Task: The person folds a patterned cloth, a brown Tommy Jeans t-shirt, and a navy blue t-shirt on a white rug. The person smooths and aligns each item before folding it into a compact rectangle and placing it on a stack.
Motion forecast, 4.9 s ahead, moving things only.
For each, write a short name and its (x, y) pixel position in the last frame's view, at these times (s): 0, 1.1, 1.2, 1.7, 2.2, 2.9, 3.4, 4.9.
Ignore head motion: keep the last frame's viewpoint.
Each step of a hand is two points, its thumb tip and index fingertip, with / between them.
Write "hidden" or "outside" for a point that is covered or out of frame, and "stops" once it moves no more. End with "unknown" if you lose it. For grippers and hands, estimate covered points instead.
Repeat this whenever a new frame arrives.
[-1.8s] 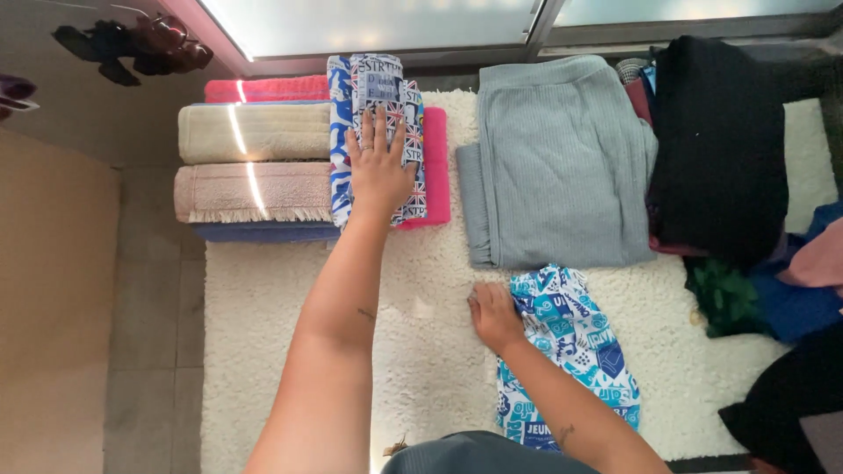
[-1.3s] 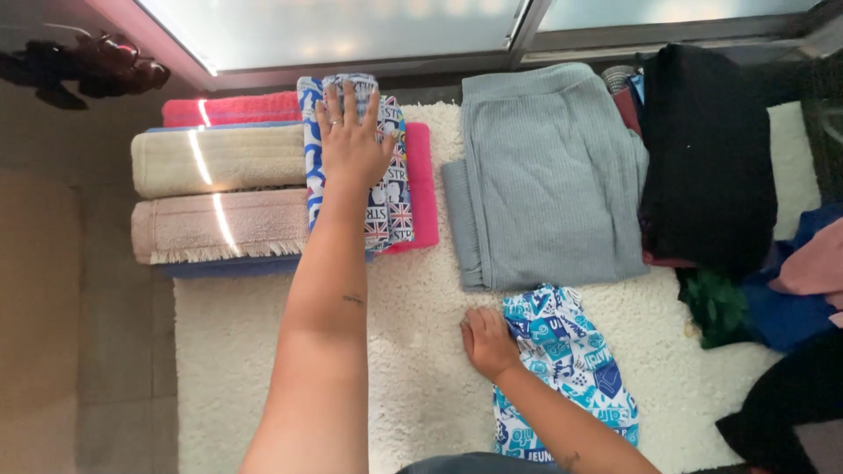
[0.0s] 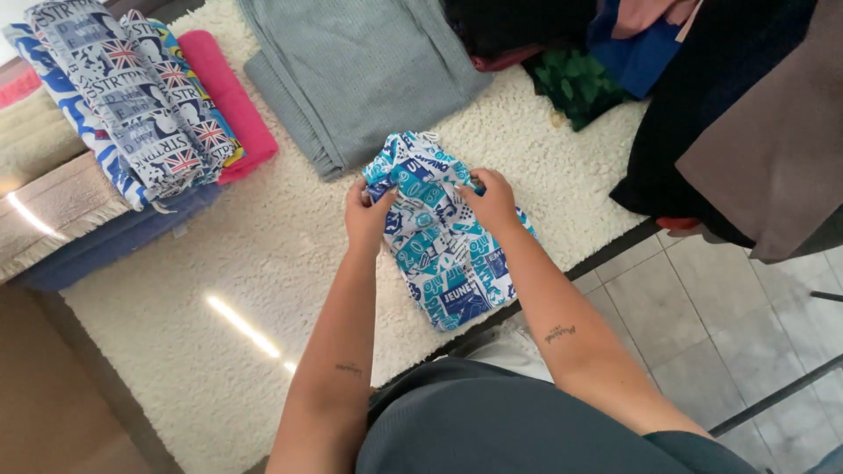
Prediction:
blue and teal patterned cloth: (441, 234) (463, 267) (466, 270) (434, 257) (279, 251) (357, 240) (349, 245) (360, 255)
left hand: (394, 195)/(370, 182) (441, 319)/(420, 324) (430, 311)/(408, 305) (358, 280)/(356, 249) (232, 401)/(231, 422) (337, 327)/(337, 337) (338, 344)/(340, 334) (327, 323)/(324, 313)
right hand: (456, 187)/(468, 176) (466, 263)/(444, 231) (476, 269)/(458, 244) (455, 247)/(430, 226) (352, 317)/(335, 311) (404, 283)/(420, 286) (390, 301)/(385, 298) (383, 279)/(398, 280)

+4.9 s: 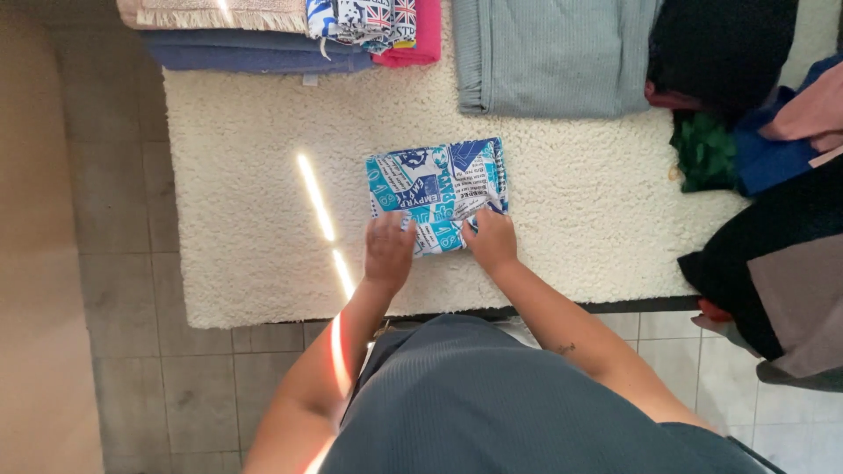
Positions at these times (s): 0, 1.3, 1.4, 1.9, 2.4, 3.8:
blue and teal patterned cloth: (439, 195) (437, 182) (436, 183) (433, 175) (434, 168) (364, 30)
left hand: (408, 232)/(412, 221) (414, 219)/(419, 214) (405, 232)/(417, 215) (387, 204)/(396, 189) (388, 163)/(376, 156) (365, 93)/(341, 78)
right hand: (463, 223)/(477, 231) (456, 216)/(448, 202) (464, 223)/(450, 202) (485, 189)/(471, 177) (469, 156)/(484, 152) (495, 167)/(509, 152)

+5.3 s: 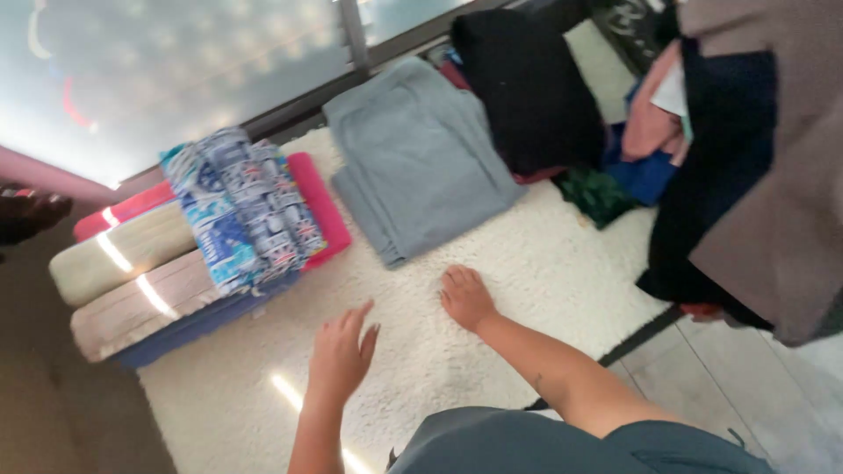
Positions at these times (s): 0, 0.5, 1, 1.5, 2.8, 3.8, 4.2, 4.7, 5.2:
brown Tommy Jeans t-shirt: (790, 171) (790, 171) (801, 89) outside (503, 319) (463, 296) (464, 292) (469, 274) (454, 208)
left hand: (375, 326)/(372, 302) (485, 379)/(484, 360) (664, 275)/(669, 262) outside (132, 382)/(121, 360) outside (366, 473)/(363, 465) (301, 396)/(302, 393) outside
right hand: (442, 293)/(443, 279) (563, 296)/(564, 302) (793, 221)/(816, 209) (828, 233)/(838, 212) (703, 119)/(691, 110) (618, 323)/(639, 314) (655, 307)/(657, 317) (654, 188)/(648, 172) (674, 98)/(672, 90)

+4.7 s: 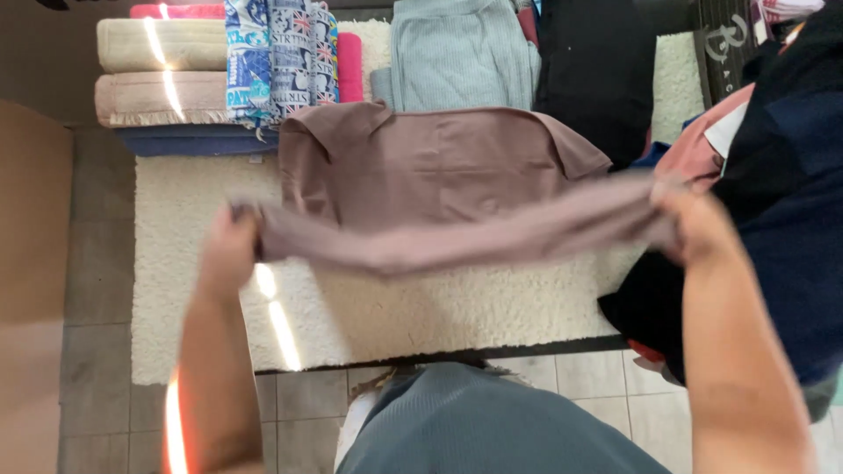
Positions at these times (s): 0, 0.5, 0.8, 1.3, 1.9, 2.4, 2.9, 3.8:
brown Tommy Jeans t-shirt: (450, 200) (464, 130) (463, 185) (460, 209) (468, 206) (459, 183) (455, 183) (474, 207)
left hand: (253, 214)/(257, 215) (35, 180)/outside (270, 305)/(255, 276) (346, 356)/(327, 350) (309, 335)/(303, 311) (311, 248)/(298, 241) (307, 266)/(292, 272) (307, 293)/(294, 298)
right hand: (656, 198)/(660, 182) (728, 133)/(731, 126) (721, 272)/(726, 258) (619, 321)/(623, 321) (667, 290)/(655, 302) (635, 266)/(651, 264) (647, 273)/(654, 278) (644, 275)/(658, 292)

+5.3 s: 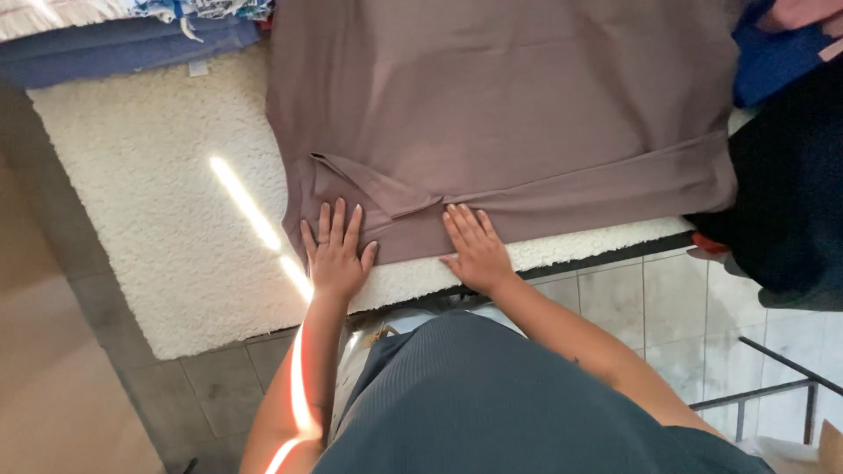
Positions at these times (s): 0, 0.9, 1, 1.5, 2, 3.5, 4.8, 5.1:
brown Tommy Jeans t-shirt: (494, 99) (507, 92) (496, 88) (514, 88) (536, 77) (504, 92) (517, 104) (513, 98)
left hand: (374, 244)/(359, 208) (519, 186)/(504, 179) (516, 187)/(501, 180) (575, 184)/(563, 174) (633, 171)/(627, 156) (590, 242)/(616, 214) (330, 247)/(323, 254) (321, 245)/(308, 267)
right hand: (436, 257)/(443, 214) (484, 253)/(488, 223) (494, 247)/(499, 214) (556, 227)/(565, 200) (560, 230)/(569, 205) (705, 151)/(720, 158) (670, 188)/(661, 191) (689, 183)/(684, 187)

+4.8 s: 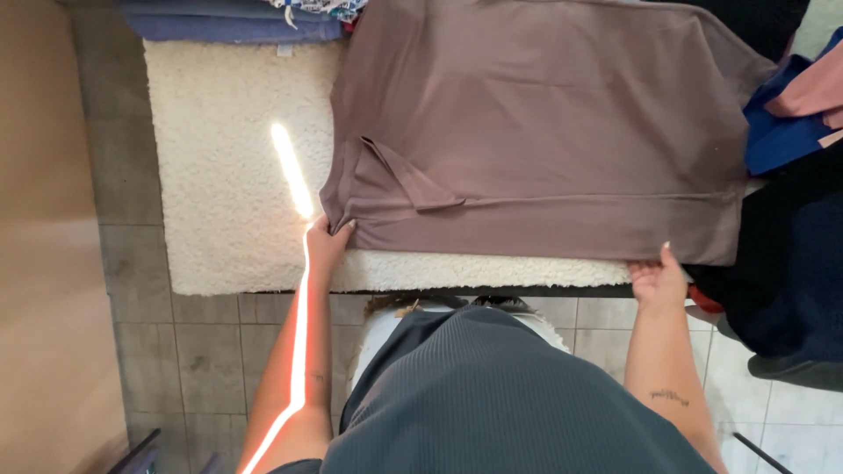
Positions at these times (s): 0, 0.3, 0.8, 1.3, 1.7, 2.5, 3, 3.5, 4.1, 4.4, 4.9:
brown Tommy Jeans t-shirt: (540, 132) (537, 125) (535, 129) (539, 148) (544, 147) (537, 160) (529, 156) (530, 155) (535, 154) stops
left hand: (351, 223)/(343, 228) (344, 219)/(328, 235) (346, 225)/(330, 241) (349, 246)/(331, 260) (377, 207)/(366, 171) (376, 190)/(370, 176) (370, 206)/(377, 198) (367, 260)/(377, 254) (368, 223)/(368, 218) (386, 222)/(388, 206) (397, 245)/(389, 211)
right hand: (667, 238)/(658, 240) (685, 237)/(681, 241) (702, 238)/(698, 247) (717, 265)/(717, 284) (485, 245)/(495, 229) (459, 191)/(462, 183) (460, 209)/(452, 204) (445, 262)/(445, 254) (465, 231)/(474, 233) stops

